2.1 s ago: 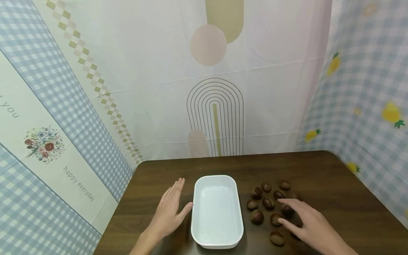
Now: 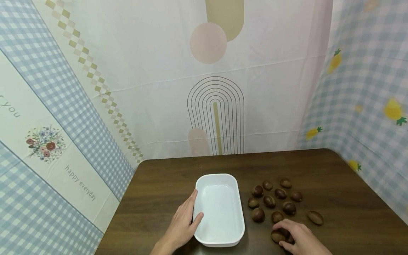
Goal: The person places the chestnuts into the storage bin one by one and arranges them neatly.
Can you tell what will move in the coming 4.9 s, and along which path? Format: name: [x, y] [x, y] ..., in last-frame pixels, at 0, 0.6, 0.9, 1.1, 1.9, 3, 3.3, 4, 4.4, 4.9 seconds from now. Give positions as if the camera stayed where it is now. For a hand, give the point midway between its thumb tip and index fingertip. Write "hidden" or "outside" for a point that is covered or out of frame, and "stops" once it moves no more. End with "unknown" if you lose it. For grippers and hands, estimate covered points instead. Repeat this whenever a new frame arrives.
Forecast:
brown chestnut: [278, 237] [274, 230] [267, 223] [261, 218] [228, 211] [207, 229] [207, 232] stops
right hand: [277, 237] [272, 229] [265, 222] [260, 216] [228, 211] [206, 229] [205, 231] [203, 230] [204, 223] [212, 207]

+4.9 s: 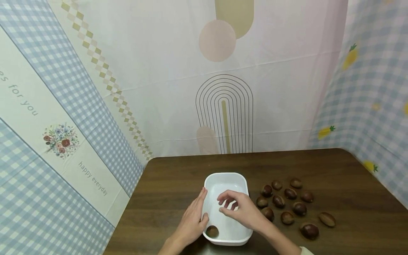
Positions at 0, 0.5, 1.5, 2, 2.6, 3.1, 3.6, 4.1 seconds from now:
right hand: [220, 205] [243, 198] [266, 203] [266, 206] [263, 209] [260, 215] stops

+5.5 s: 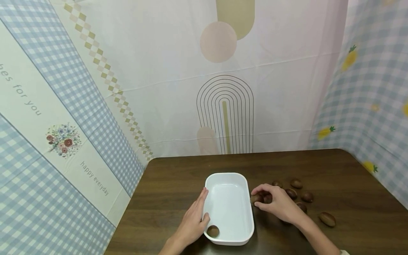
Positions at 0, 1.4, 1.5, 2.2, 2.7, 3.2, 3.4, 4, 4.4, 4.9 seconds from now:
dark brown chestnut: [256, 200] [228, 206] [226, 208] [216, 214] [214, 217] [214, 218] stops
right hand: [254, 198] [226, 206] [224, 207] [215, 214] [213, 218] [212, 219] [212, 218] [215, 201] [222, 191] [241, 182]

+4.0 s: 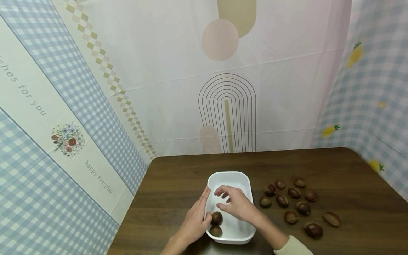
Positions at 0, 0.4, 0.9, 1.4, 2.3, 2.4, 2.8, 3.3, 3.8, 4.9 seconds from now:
right hand: [217, 199] [225, 190] [243, 180] [258, 181] [263, 192] [263, 193] [262, 196] [259, 200] [259, 202] [260, 196]

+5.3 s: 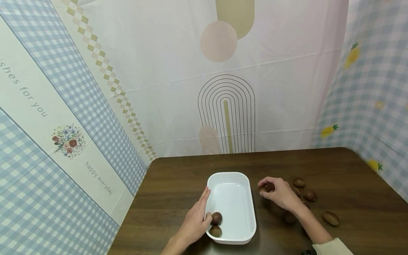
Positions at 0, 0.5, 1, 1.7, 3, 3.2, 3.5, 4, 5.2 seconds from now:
brown chestnut: [263, 190] [257, 185] [250, 184] [238, 188] [219, 203] [218, 205] [216, 206] stops
right hand: [260, 189] [254, 183] [247, 184] [236, 188] [217, 203] [216, 206] [215, 206] [214, 206] [238, 183]

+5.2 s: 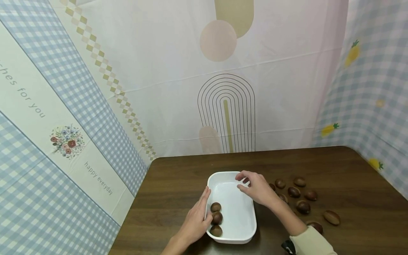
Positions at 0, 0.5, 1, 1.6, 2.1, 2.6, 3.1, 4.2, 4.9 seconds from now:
brown chestnut: [290, 217] [290, 217] [290, 217] [290, 217] [290, 217] [290, 217] [289, 216] [286, 206] [273, 196]
right hand: [238, 183] [252, 182] [266, 189] [278, 198] [282, 207] [284, 212] [285, 214] [283, 204] [270, 195]

